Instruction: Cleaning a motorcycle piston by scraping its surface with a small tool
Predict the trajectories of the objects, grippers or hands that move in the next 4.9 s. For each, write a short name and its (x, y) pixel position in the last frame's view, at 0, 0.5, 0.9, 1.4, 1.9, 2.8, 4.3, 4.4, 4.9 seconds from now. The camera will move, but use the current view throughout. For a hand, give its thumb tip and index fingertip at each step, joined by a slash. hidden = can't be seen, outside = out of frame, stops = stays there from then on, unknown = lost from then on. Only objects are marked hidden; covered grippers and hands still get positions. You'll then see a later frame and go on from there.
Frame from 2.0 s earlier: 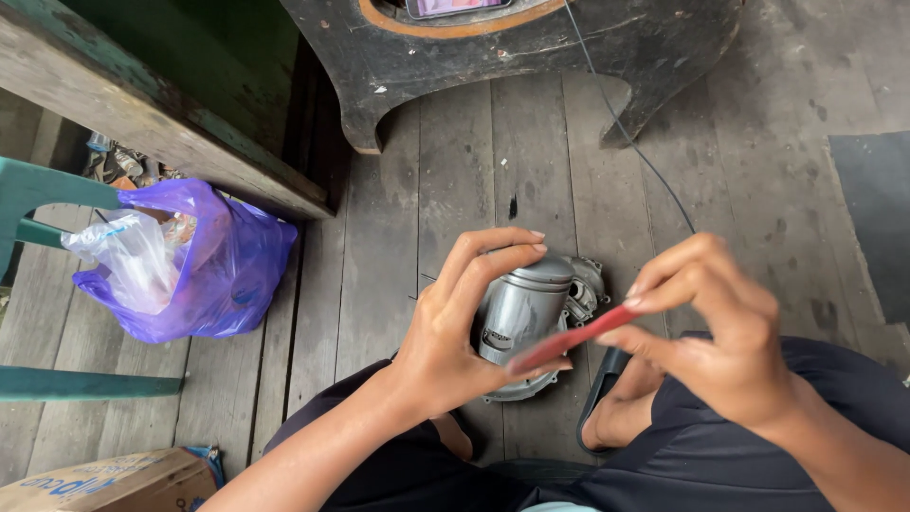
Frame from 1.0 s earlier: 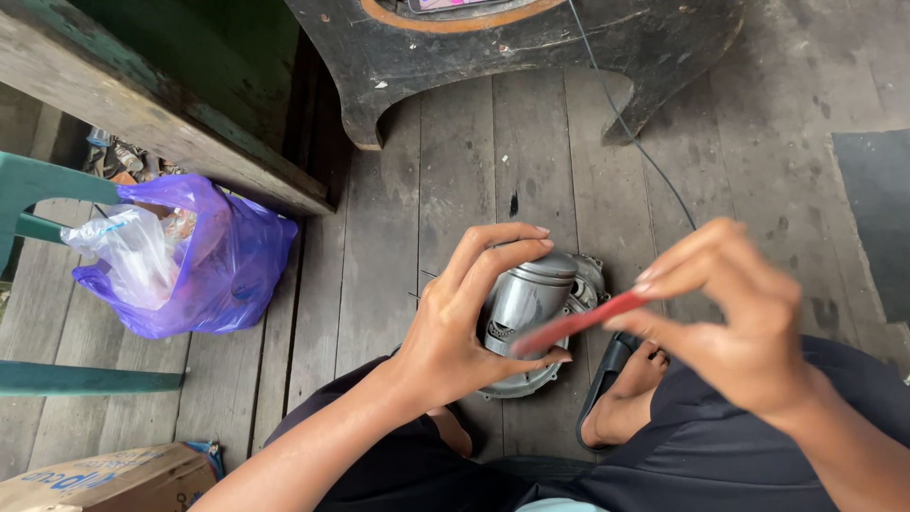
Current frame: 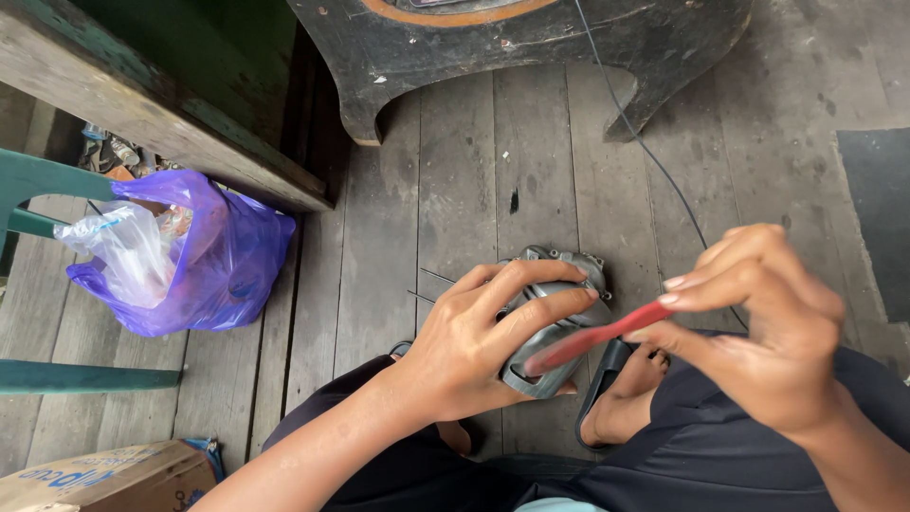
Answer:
silver metal piston: (549, 341) (549, 333) (541, 321) (535, 317) (534, 315) (529, 312) (522, 309) stops
red toothbrush: (616, 329) (622, 329) (639, 301) (627, 302) (594, 336) (588, 345) (605, 326) (585, 350) (608, 319)
left hand: (566, 389)/(588, 301) (579, 376)/(583, 288) (567, 369)/(565, 269) (564, 364)/(558, 264) (569, 349)/(557, 262) (545, 341)/(547, 252) (563, 364)/(533, 245) (539, 338)/(536, 249) (558, 358)/(537, 247)
right hand: (642, 339)/(683, 315) (642, 345)/(691, 315) (654, 317)/(704, 293) (642, 319)/(691, 286) (614, 351)/(645, 317) (608, 354)/(630, 330) (622, 335)/(660, 315) (609, 347)/(632, 339) (624, 330)/(660, 307)

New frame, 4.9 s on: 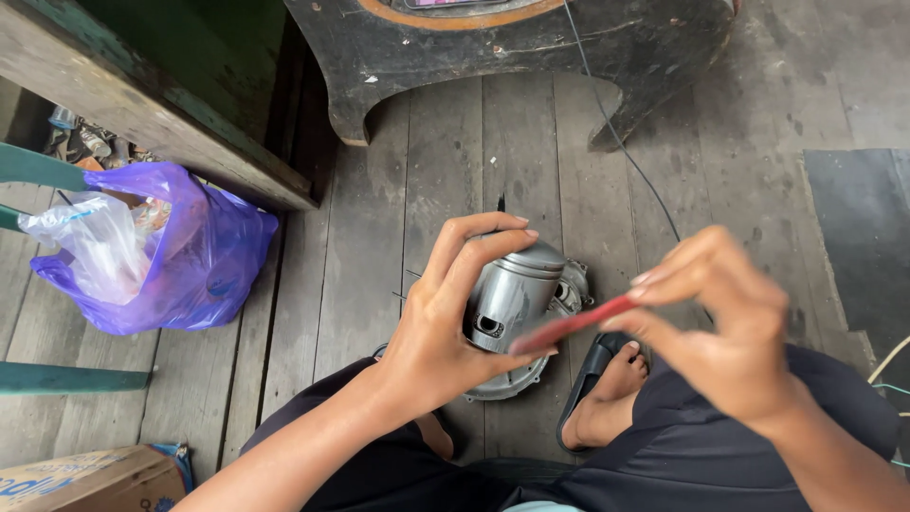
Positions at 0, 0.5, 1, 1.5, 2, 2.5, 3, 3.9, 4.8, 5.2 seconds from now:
silver metal piston: (512, 296) (511, 301) (520, 315) (522, 307) (515, 301) (492, 278) (508, 315) (519, 328) stops
red toothbrush: (594, 314) (626, 285) (597, 335) (568, 358) (617, 306) (597, 314) (626, 265) (611, 282) (592, 331) (572, 363)
left hand: (546, 351)/(530, 241) (557, 365)/(527, 236) (559, 398)/(528, 238) (532, 353)/(548, 261) (538, 395)/(508, 230) (532, 368)/(506, 204) (539, 417)/(522, 248) (563, 381)/(536, 266) (570, 382)/(539, 270) (560, 363)/(544, 275)
right hand: (609, 325)/(644, 303) (640, 296)/(684, 284) (609, 344)/(644, 321) (592, 355)/(614, 342) (630, 307)/(662, 292) (619, 317)/(634, 294) (647, 273)/(659, 257) (645, 295)/(665, 271) (629, 336)/(640, 309) (613, 363)/(614, 339)

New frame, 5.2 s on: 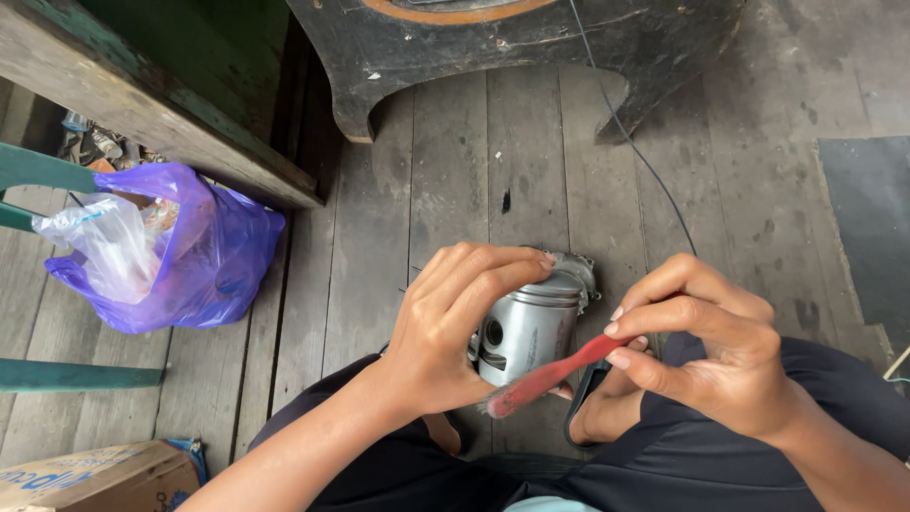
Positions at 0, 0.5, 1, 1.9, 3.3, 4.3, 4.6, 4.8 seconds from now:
red toothbrush: (574, 363) (572, 362) (569, 358) (575, 357) (613, 292) (580, 345) (601, 312) (583, 338)
right hand: (616, 362)/(618, 338) (614, 360)/(614, 338) (614, 359)/(610, 335) (615, 350)/(619, 328) (643, 307)/(663, 281) (618, 348)/(626, 325) (636, 324)/(651, 299) (619, 345)/(630, 315)

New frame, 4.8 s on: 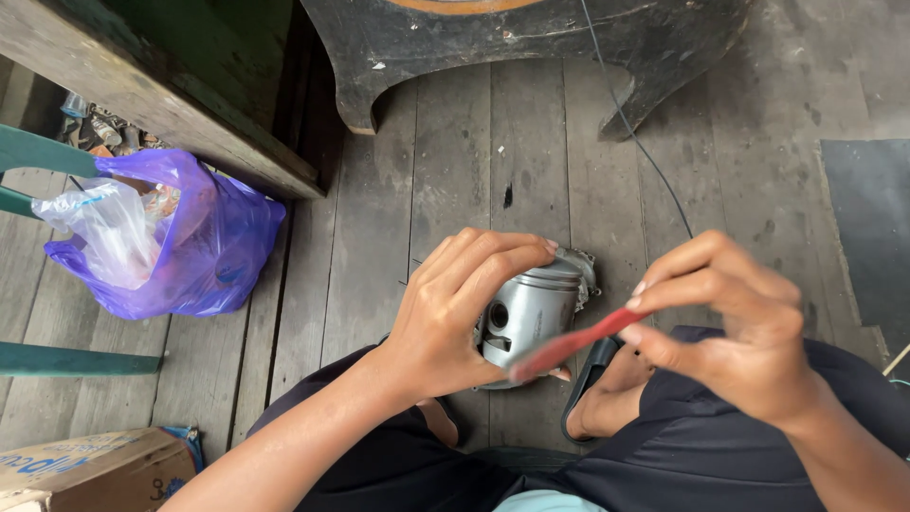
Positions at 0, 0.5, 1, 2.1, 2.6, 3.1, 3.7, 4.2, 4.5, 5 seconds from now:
red toothbrush: (591, 334) (622, 291) (604, 317) (624, 291) (596, 329) (593, 330) (621, 295) (595, 341) (622, 298) (592, 347)
right hand: (628, 341)/(640, 312) (654, 304)/(680, 281) (636, 327)/(654, 302) (657, 304)/(682, 280) (630, 333)/(647, 309) (627, 337)/(642, 310) (654, 308)/(679, 283) (630, 346)/(646, 316) (654, 309)/(679, 286) (629, 347)/(643, 320)

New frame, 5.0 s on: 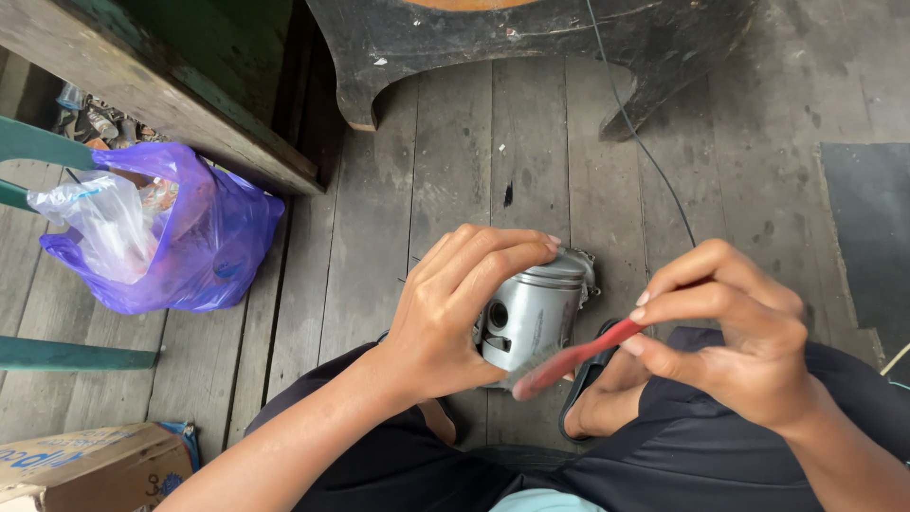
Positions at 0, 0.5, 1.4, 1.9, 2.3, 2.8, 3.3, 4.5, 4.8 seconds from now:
silver metal piston: (530, 319) (530, 317) (531, 319) (538, 320) (612, 372) (623, 384) (650, 358) (616, 304) (609, 290)
red toothbrush: (594, 347) (614, 316) (639, 284) (617, 333) (686, 417) (726, 396) (753, 384) (682, 364) (665, 367)
left hand: (564, 352)/(548, 255) (571, 358)/(550, 254) (576, 369)/(555, 254) (581, 359)/(559, 253) (648, 451)/(615, 272) (674, 432)/(632, 305) (704, 463)/(642, 227) (661, 382)/(604, 197) (650, 366)/(600, 190)
right hand: (631, 347)/(646, 320) (647, 327)/(665, 300) (667, 297)/(696, 275) (645, 337)/(664, 313) (732, 395)/(758, 371) (772, 394)/(810, 378) (810, 382)/(842, 366) (722, 360)/(749, 344) (701, 363)/(727, 345)

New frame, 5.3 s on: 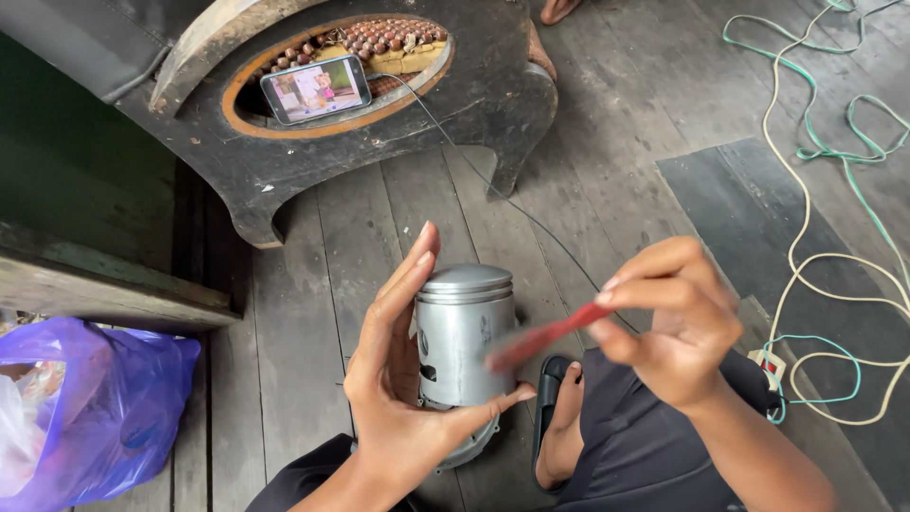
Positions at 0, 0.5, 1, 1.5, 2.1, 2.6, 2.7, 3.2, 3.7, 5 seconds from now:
silver metal piston: (466, 336) (460, 333) (445, 351) (411, 394) (401, 388) (405, 382) (405, 381) (404, 378) (400, 375) (396, 368)
red toothbrush: (566, 326) (542, 365) (521, 385) (508, 357) (508, 345) (504, 361) (492, 398) (511, 329) (490, 373) (504, 329)
left hand: (527, 395)/(425, 261) (524, 382)/(430, 260) (507, 402)/(418, 282) (470, 442)/(381, 333) (464, 433)/(379, 332) (455, 424)/(380, 328) (462, 412)/(384, 327) (459, 424)/(392, 324) (451, 410)/(382, 322) (449, 419)/(376, 306)
right hand: (589, 322)/(609, 301) (565, 360)/(582, 329) (548, 364)/(562, 340) (533, 352)/(541, 327) (525, 344)/(535, 320) (525, 358)/(535, 334) (511, 391)/(515, 367) (531, 331)/(543, 306) (514, 368)/(521, 342) (527, 334)/(538, 308)

